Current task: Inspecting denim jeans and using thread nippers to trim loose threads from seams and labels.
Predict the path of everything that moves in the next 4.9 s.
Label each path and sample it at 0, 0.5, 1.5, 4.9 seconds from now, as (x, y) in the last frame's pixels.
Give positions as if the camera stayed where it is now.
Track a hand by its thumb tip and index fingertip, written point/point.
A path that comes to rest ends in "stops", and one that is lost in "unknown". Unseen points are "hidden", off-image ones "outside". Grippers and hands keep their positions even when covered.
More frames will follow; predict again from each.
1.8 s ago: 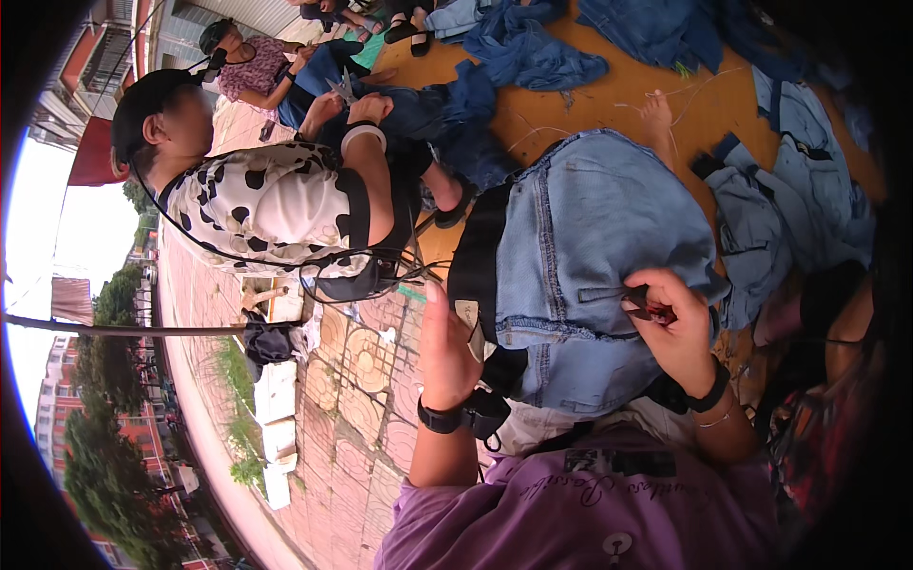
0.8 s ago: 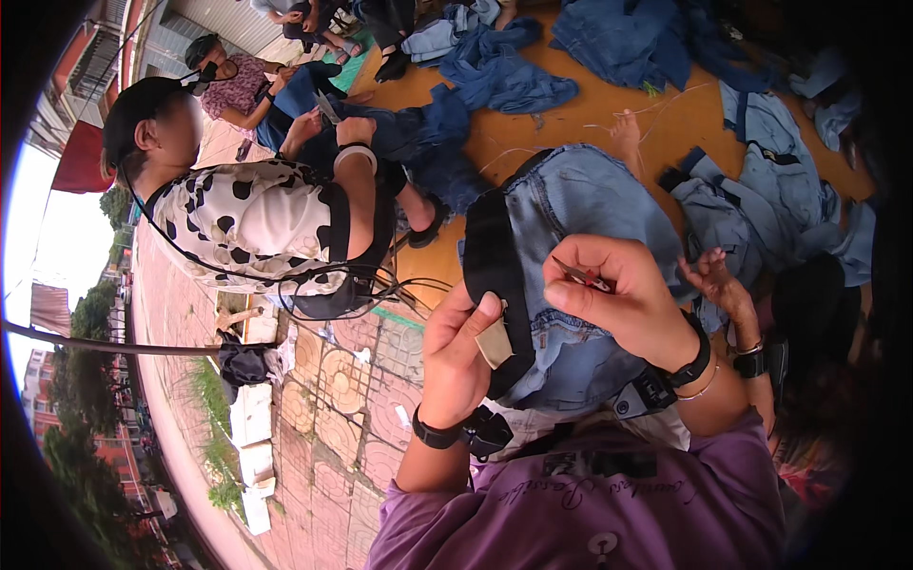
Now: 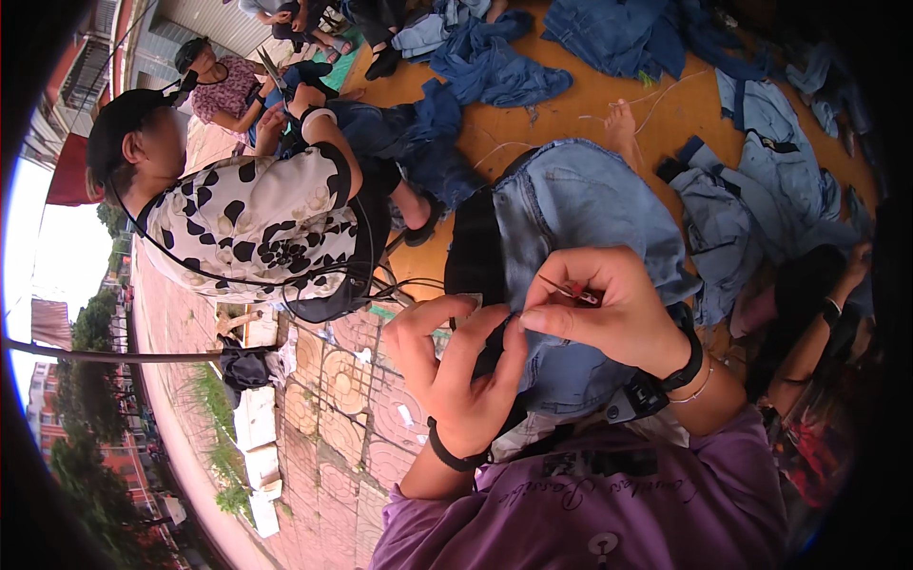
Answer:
light blue jeans with black waistband: (578, 228) (569, 219) (574, 233) (659, 232)
red-handled thread nippers: (573, 292) (541, 280) (503, 299) (603, 248)
left hand: (510, 325)/(497, 311) (469, 307)/(458, 308) (486, 310)/(477, 318) unknown
right hand: (528, 319)/(538, 314) (532, 300)/(541, 274) (528, 313)/(544, 295) (595, 249)/(605, 249)

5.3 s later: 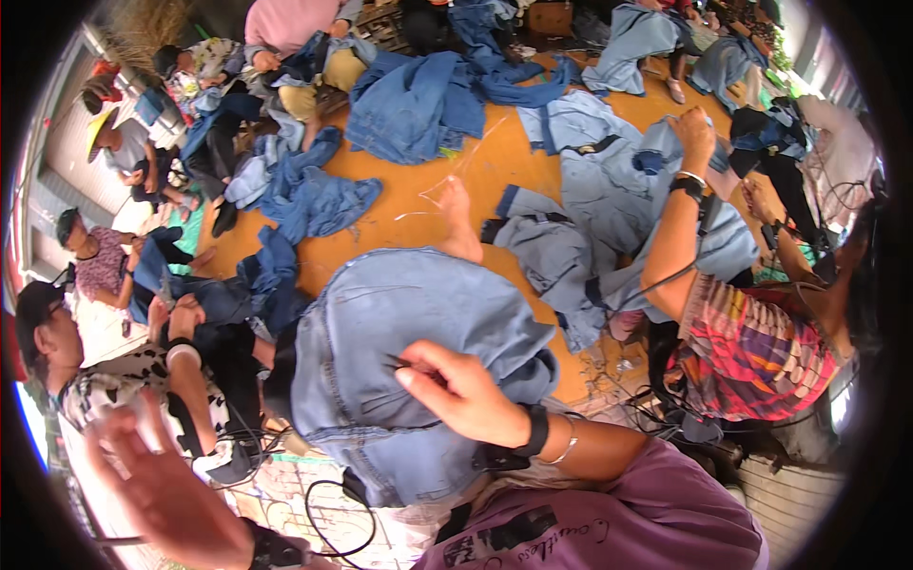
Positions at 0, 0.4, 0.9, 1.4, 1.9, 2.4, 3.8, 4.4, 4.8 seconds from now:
light blue jeans with black waistband: (399, 349) (382, 371) (378, 354) (384, 358) (391, 353) (367, 388) (338, 381) (314, 380) (318, 374)
red-handled thread nippers: (414, 370) (419, 350) (393, 385) (398, 384) (378, 389) (446, 325) (364, 425) (333, 437) (337, 439)
left hand: (157, 450)/(152, 401) (288, 428)/(295, 417) (299, 421)/(283, 402) (286, 416)/(290, 406) (272, 418)/(274, 393) (277, 414)/(284, 389) (313, 455)/(294, 408) (300, 464)/(288, 414) (299, 462)/(287, 416)
right hand: (401, 375)/(408, 368) (407, 359)/(414, 357) (381, 392)/(390, 384) (388, 391)/(398, 385) (369, 395)/(377, 385) (417, 336)/(416, 299) (351, 432)/(342, 417) (323, 448)/(314, 430) (319, 450)/(318, 429)

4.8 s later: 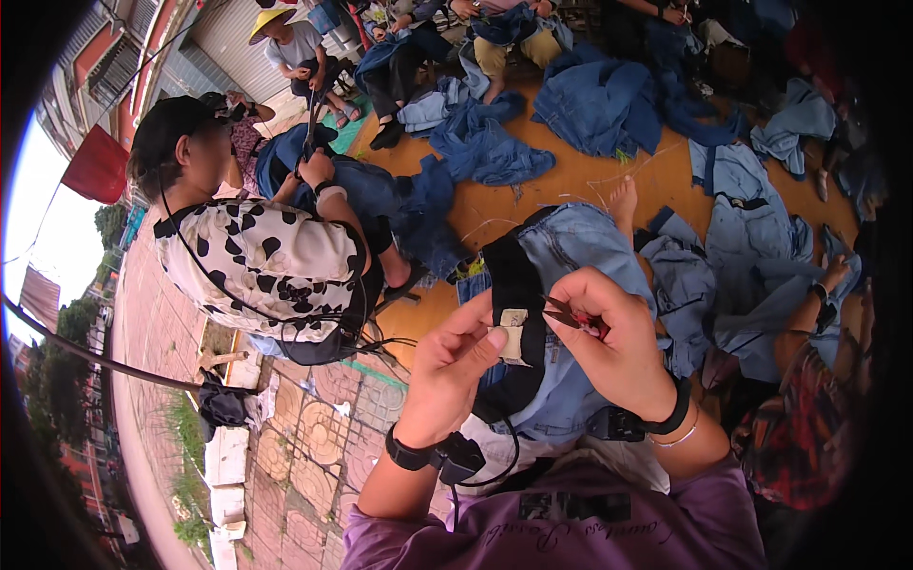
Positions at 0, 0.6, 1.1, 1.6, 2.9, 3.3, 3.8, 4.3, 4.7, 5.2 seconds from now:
light blue jeans with black waistband: (571, 259) (568, 323) (567, 310) (558, 325) (555, 297) (560, 294) (560, 318) (561, 316) (561, 307) (552, 301)
red-handled thread nippers: (575, 318) (645, 270) (640, 332) (559, 416) (572, 329) (559, 335) (588, 299) (651, 279) (637, 261) (575, 252)
left hand: (504, 336)/(506, 291) (460, 325)/(475, 289) (487, 328)/(492, 304) (475, 336)/(480, 318) (511, 317)/(505, 303) (514, 318)/(506, 301) (497, 319)/(488, 299) (472, 304)/(476, 299) (489, 296)/(493, 280) (496, 267)/(507, 263)
right hand: (548, 325)/(559, 304) (627, 269)/(633, 269) (618, 334)/(624, 325) (569, 404)/(565, 394) (552, 341)/(560, 328) (549, 343)/(555, 330) (587, 305)/(595, 293) (631, 278)/(633, 262) (613, 266)/(615, 259) (572, 249)/(579, 240)

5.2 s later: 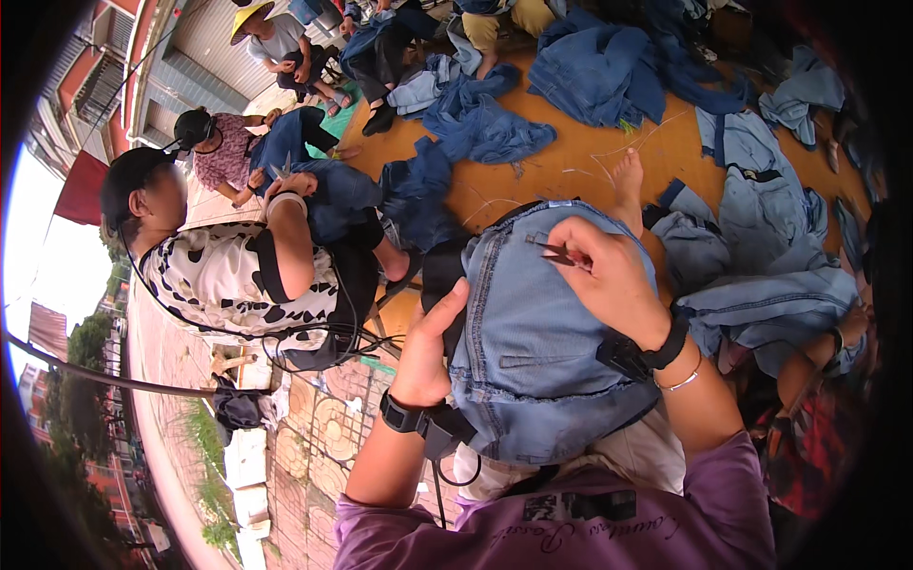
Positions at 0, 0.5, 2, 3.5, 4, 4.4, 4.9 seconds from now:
light blue jeans with black waistband: (535, 321) (548, 325) (530, 334) (523, 325) (544, 292) (541, 302) (537, 299)
red-handled thread nippers: (565, 256) (645, 236) (675, 324) (586, 379) (567, 340) (559, 349) (548, 343)
left hand: (461, 283)/(480, 273) (412, 261)/(449, 248) (408, 357)/(429, 343) (484, 399)/(471, 358) (509, 359)/(491, 320) (512, 372)/(492, 331) (509, 368)/(489, 328)
right hand: (561, 254)/(569, 241) (622, 244)/(628, 242) (648, 340)/(655, 330) (560, 405)/(567, 370) (557, 356)/(567, 318) (553, 363)/(564, 329) (550, 356)/(560, 328)

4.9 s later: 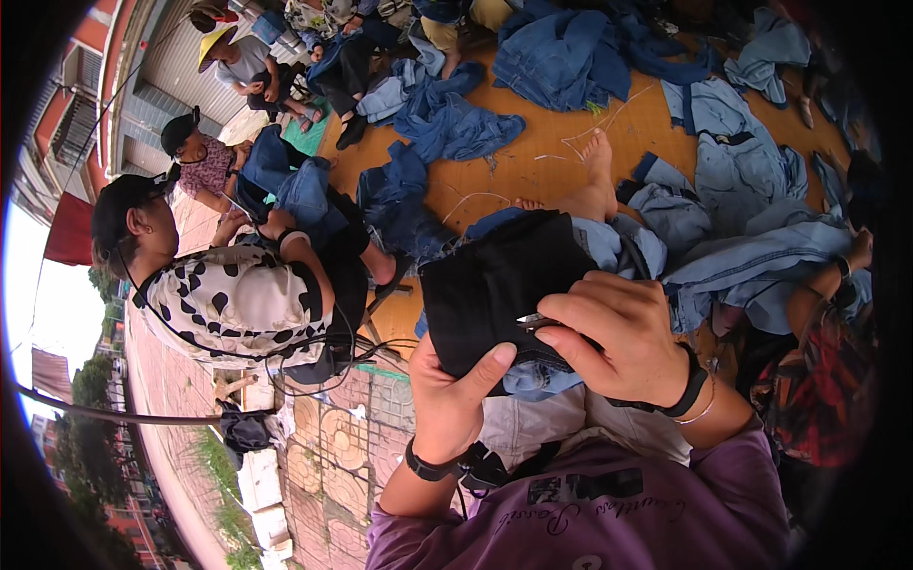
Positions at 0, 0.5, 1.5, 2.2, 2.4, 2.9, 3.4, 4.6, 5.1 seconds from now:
light blue jeans with black waistband: (528, 285) (535, 306) (532, 319) (543, 313) (539, 306) (530, 280) (531, 295) (590, 266) (590, 266)
red-handled thread nippers: (542, 322) (621, 273) (592, 372) (662, 311) (656, 290) (665, 275) (632, 316) (555, 310) (547, 305)
left hand: (510, 349)/(488, 316) (500, 371)/(484, 336) (436, 347)/(442, 308) (397, 333)/(405, 300) (393, 327)/(400, 293) (322, 239)/(323, 218) (465, 320)/(449, 298) (533, 334)/(540, 343) (522, 315)/(551, 330)
right hand: (546, 333)/(551, 308) (600, 278)/(608, 258) (580, 388)/(580, 359) (646, 316)/(636, 291) (644, 295)/(640, 280) (644, 274)/(655, 265) (605, 317)/(609, 303) (538, 315)/(552, 312) (544, 309)/(550, 301)

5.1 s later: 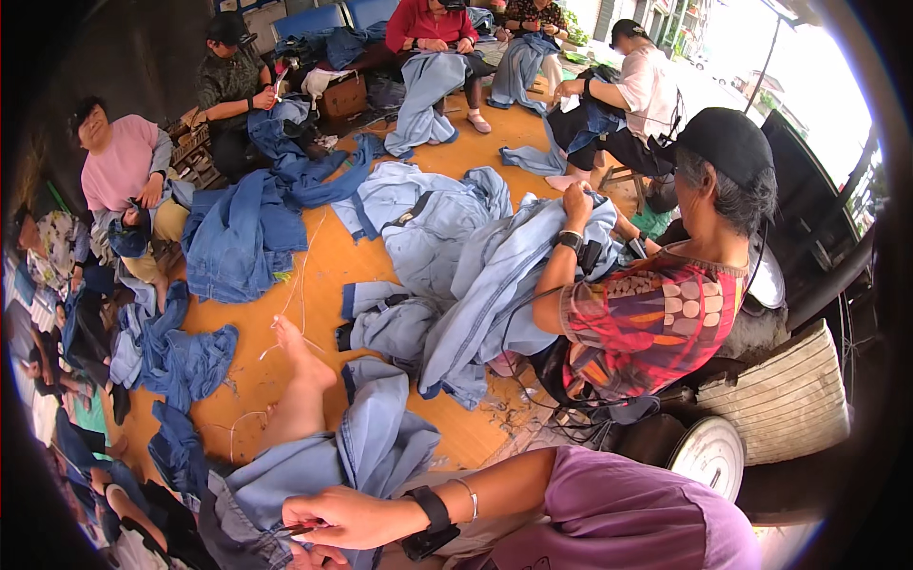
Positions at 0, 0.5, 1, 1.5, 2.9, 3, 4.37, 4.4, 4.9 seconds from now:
light blue jeans with black waistband: (307, 477) (278, 513) (271, 523) (275, 522) (264, 522) (272, 507) (320, 449) stops
red-handled thread nippers: (300, 530) (334, 475) (329, 511) (320, 490) (293, 543) (296, 541) hidden hidden hidden
left hand: (291, 547)/(324, 540) (314, 533)/(340, 529) (325, 534)/(335, 531) (329, 535)/(349, 548) (300, 553)/(337, 553) (307, 548)/(342, 551) unknown
right hand: (299, 535)/(300, 525) (312, 496)/(316, 491) (319, 526)/(310, 516) (308, 503)/(302, 492) (308, 548)/(296, 529) (310, 545)/(301, 526) (237, 502)/(250, 504) stops

